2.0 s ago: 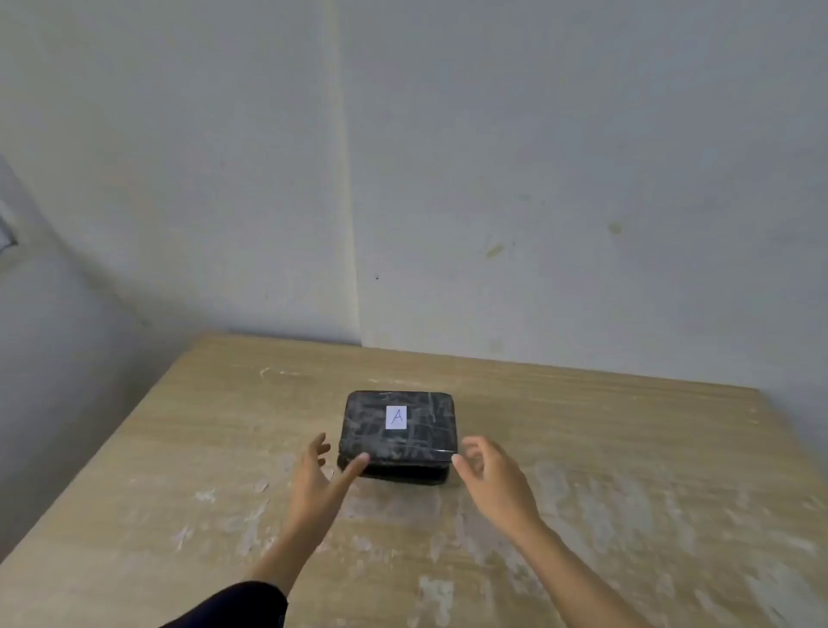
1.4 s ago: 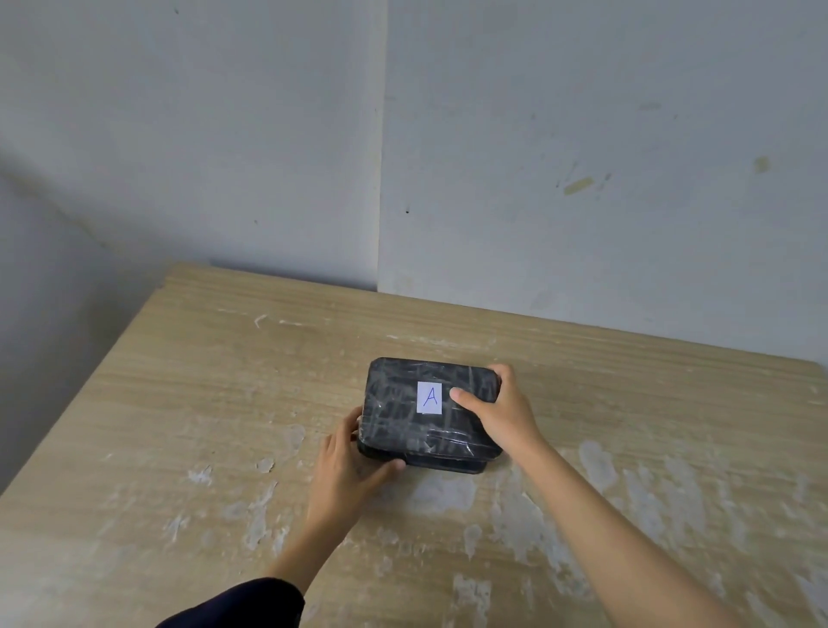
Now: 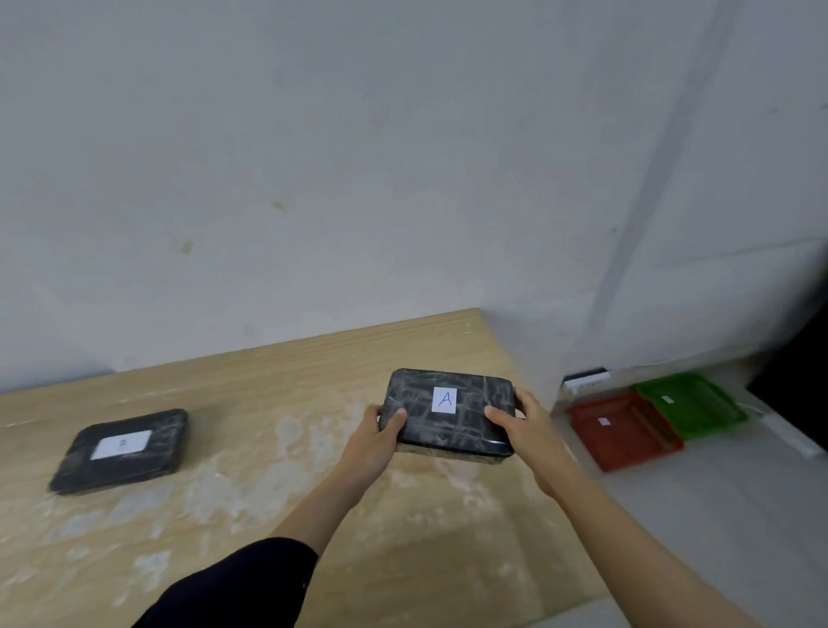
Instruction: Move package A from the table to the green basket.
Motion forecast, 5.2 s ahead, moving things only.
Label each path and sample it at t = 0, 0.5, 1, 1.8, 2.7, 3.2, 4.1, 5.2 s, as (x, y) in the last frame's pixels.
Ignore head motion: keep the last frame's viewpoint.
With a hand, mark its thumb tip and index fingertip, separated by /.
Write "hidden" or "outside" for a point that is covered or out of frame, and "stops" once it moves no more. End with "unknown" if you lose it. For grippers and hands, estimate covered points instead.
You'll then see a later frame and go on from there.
black package labeled A: (449, 413) (637, 342) (742, 337) (811, 323) (725, 395) (706, 418) (692, 433) (756, 386)
left hand: (405, 403)/(399, 410) (591, 335)/(572, 344) (693, 339)/(672, 350) (784, 326)/(762, 332) (712, 397)/(701, 401) (695, 420)/(682, 419) (674, 421)/(658, 407) (720, 364)/(703, 359)
right hand: (489, 406)/(498, 388) (656, 346)/(662, 336) (754, 338)/(754, 333) outside/(818, 319) (736, 387)/(733, 390) (715, 414)/(714, 415) (703, 427)/(703, 427) (742, 366)/(730, 359)

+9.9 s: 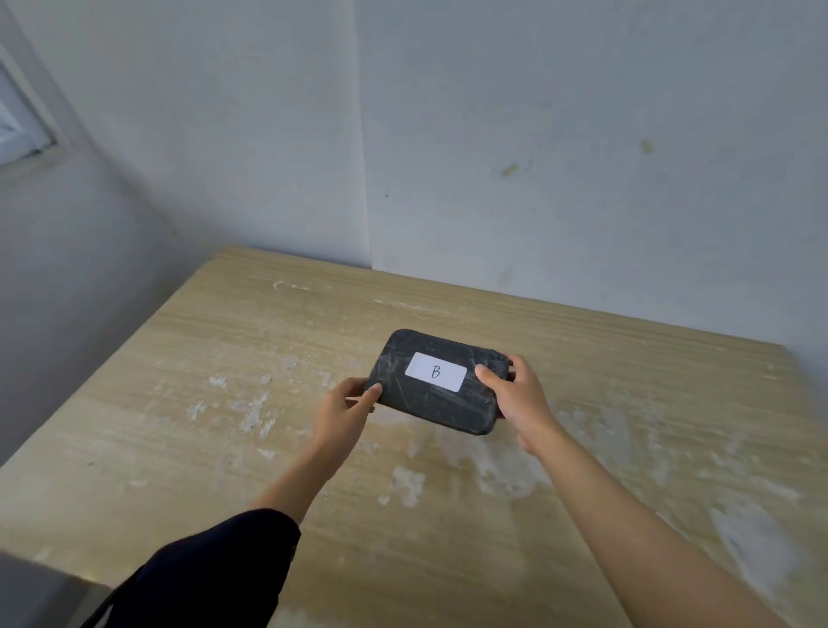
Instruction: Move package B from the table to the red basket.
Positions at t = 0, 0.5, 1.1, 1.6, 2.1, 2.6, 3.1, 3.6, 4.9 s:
black package labeled B: (436, 381) (737, 474) outside outside outside outside outside outside outside
left hand: (377, 384)/(379, 383) (626, 431)/(617, 442) outside outside outside outside outside (814, 540)/(800, 519) (812, 535)/(801, 515)
right hand: (478, 363)/(491, 357) outside outside outside outside outside outside outside outside

